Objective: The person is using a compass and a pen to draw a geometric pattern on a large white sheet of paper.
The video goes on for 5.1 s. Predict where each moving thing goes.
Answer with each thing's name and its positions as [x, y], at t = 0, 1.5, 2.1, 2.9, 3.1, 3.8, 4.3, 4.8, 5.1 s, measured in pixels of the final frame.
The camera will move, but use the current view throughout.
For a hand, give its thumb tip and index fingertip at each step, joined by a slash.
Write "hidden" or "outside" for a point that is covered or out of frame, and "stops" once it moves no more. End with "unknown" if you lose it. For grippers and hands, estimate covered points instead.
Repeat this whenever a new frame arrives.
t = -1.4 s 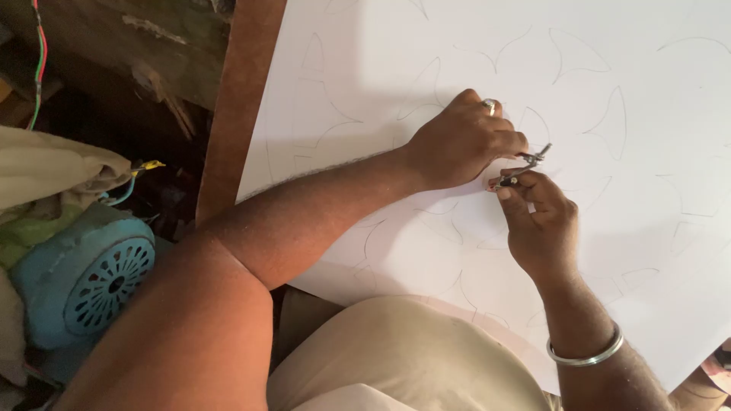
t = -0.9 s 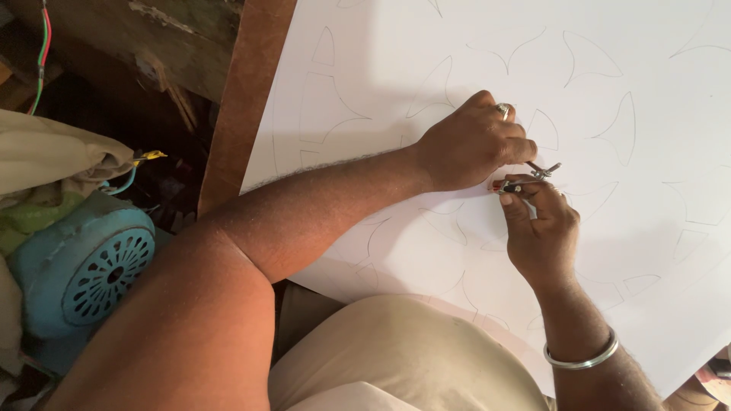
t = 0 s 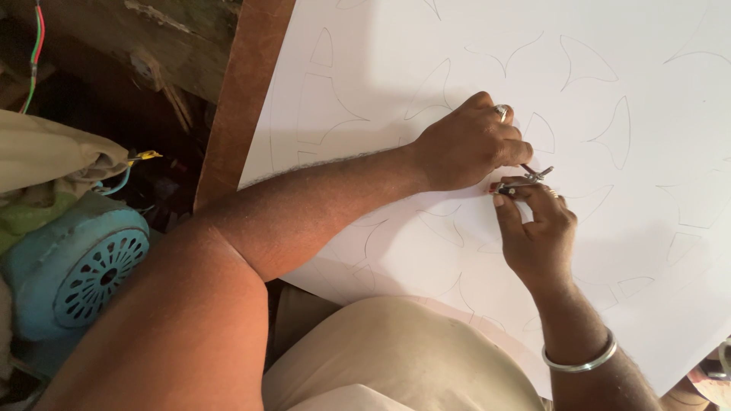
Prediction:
metal drawing compass with pencil: [525, 180] [530, 186] [525, 191] [544, 188] [547, 176] [540, 150] [544, 159] [544, 161] [542, 174]
left hand: [515, 157]/[520, 162] [519, 169]/[518, 165] [515, 170]/[513, 172] [511, 175]/[507, 174] [512, 174]/[509, 174] [513, 163]/[504, 168] [514, 167]/[507, 169] [510, 168]/[507, 169] [503, 168]/[506, 169]
right hand: [500, 197]/[505, 188] [512, 205]/[513, 197] [492, 202]/[498, 196] [562, 178]/[552, 164] [559, 154]/[545, 142] [515, 135]/[517, 118] [528, 143]/[539, 130] [539, 142]/[553, 138] [534, 186]/[552, 190]

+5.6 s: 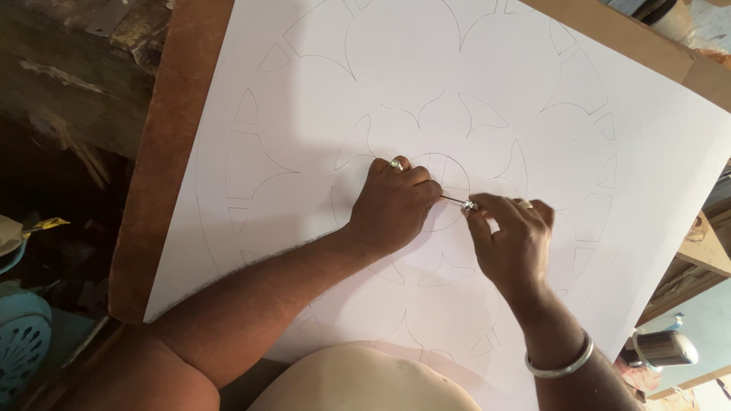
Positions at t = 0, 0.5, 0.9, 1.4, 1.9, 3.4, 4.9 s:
metal drawing compass with pencil: [466, 204] [461, 183] [469, 194] [453, 216] [450, 215] [468, 176] [444, 227]
left hand: [433, 199]/[434, 200] [438, 195]/[432, 197] [434, 198]/[432, 199] [421, 199]/[427, 200] [426, 198]/[431, 196] [423, 215]/[423, 198] [364, 199]/[361, 183]
right hand: [471, 209]/[474, 203] [442, 167]/[434, 153] [470, 177]/[471, 167] [447, 233]/[458, 234] [464, 216]/[454, 194] [490, 189]/[501, 208] [467, 234]/[479, 240]

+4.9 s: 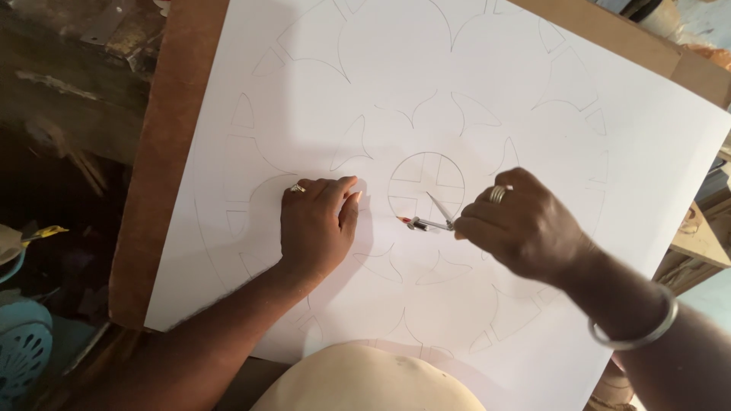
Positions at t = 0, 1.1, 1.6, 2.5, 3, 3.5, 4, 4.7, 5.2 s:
metal drawing compass with pencil: [434, 221] [435, 217] [410, 188] [463, 184] [446, 201] [446, 217] [460, 200] [454, 213] [454, 222]
left hand: [355, 198]/[352, 182] [358, 200]/[354, 183] [360, 202]/[356, 185] [437, 206]/[439, 201] [439, 193]/[442, 189] [436, 197]/[443, 200] [441, 193]/[445, 189] [431, 193]/[442, 195] [433, 195]/[441, 197]
right hand: [457, 228]/[469, 233] [457, 213]/[440, 211] [428, 181]/[432, 179] [459, 202]/[464, 201] [440, 225]/[442, 215] [420, 229]/[425, 218] [468, 214]/[466, 199] [450, 231]/[444, 227] [450, 238]/[443, 233]

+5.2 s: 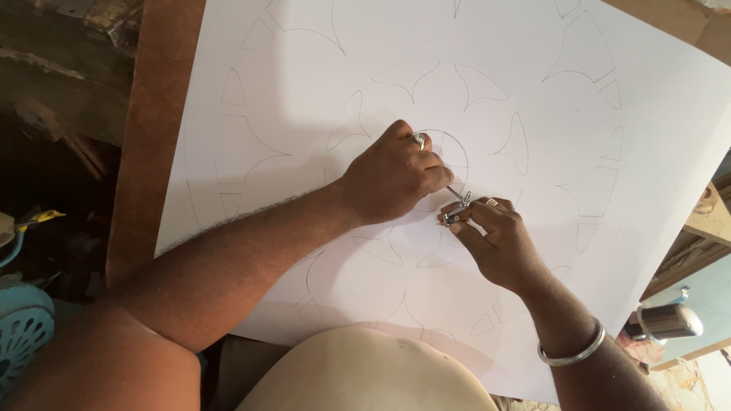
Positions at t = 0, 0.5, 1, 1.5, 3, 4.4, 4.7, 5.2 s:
metal drawing compass with pencil: [457, 207] [456, 208] [455, 209] [453, 209] [462, 149] [445, 206] [427, 204] [428, 206]
left hand: [434, 178]/[443, 181] [438, 179]/[442, 183] [438, 180]/[442, 182] [436, 180]/[441, 183] [438, 169]/[428, 174] [426, 176]/[421, 182] [419, 178]/[404, 188] [422, 173]/[406, 185]
right hand: [453, 224]/[445, 218] [453, 225]/[446, 219] [450, 227]/[445, 223] [448, 229]/[444, 224] [451, 129]/[443, 116] [431, 227]/[434, 221] [396, 220]/[398, 211] [402, 226]/[407, 221]

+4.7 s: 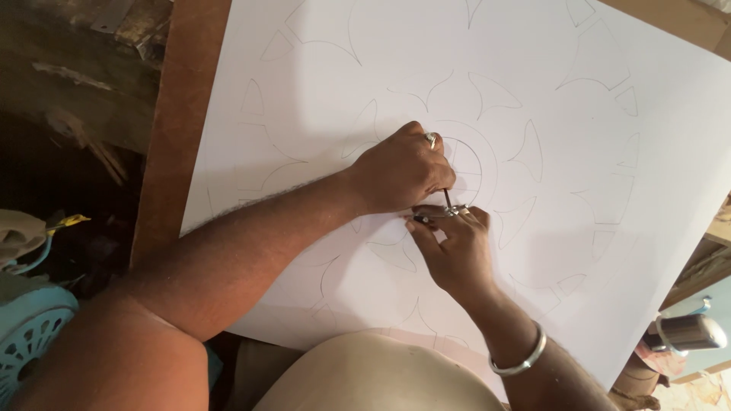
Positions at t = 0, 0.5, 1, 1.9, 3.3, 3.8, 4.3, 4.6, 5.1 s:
metal drawing compass with pencil: [443, 211] [444, 213] [451, 214] [479, 164] [475, 152] [457, 147] [444, 157] [424, 168] [424, 197]
left hand: [436, 186]/[420, 195] [439, 181]/[422, 192] [441, 186]/[430, 191] [443, 178]/[438, 178] [448, 176]/[444, 180] [448, 176]/[443, 181] [427, 193]/[430, 191] [352, 243]/[355, 223] [348, 251]/[347, 227]
right hand: [411, 226]/[413, 218] [417, 233]/[422, 228] [418, 233]/[422, 224] [492, 147]/[481, 127] [461, 137]/[459, 118] [478, 168]/[485, 159] [472, 173]/[479, 168] [464, 172]/[463, 161] [445, 180]/[431, 171]

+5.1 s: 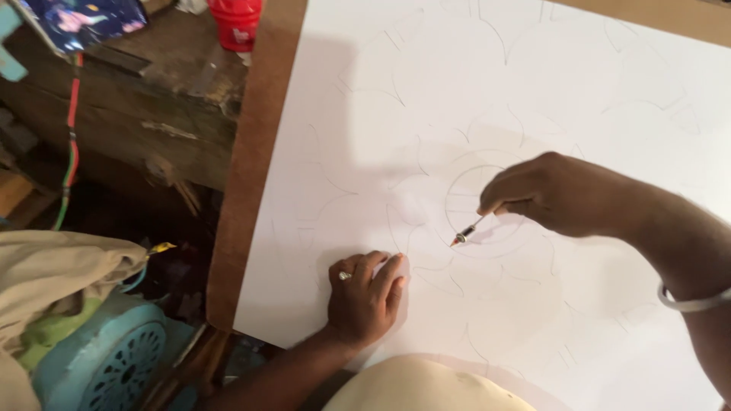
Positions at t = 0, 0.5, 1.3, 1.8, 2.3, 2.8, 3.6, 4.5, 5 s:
metal drawing compass with pencil: [471, 228] [468, 241] [464, 180] [498, 169] [498, 171] [458, 208] [489, 244] [504, 171] [525, 177]
left hand: [400, 281]/[399, 257] [402, 281]/[401, 257] [401, 279]/[398, 256] [400, 283]/[397, 257] [403, 283]/[400, 258] [405, 283]/[402, 257] [403, 282]/[401, 257] [456, 244]/[452, 217] [499, 211]/[501, 205]
right hand: [491, 212]/[476, 204] [474, 230]/[467, 226] [486, 182]/[486, 173] [516, 179]/[524, 180] [499, 185]/[505, 191] [469, 234]/[468, 229] [509, 248]/[493, 244] [514, 184]/[525, 192] [511, 200]/[529, 216]

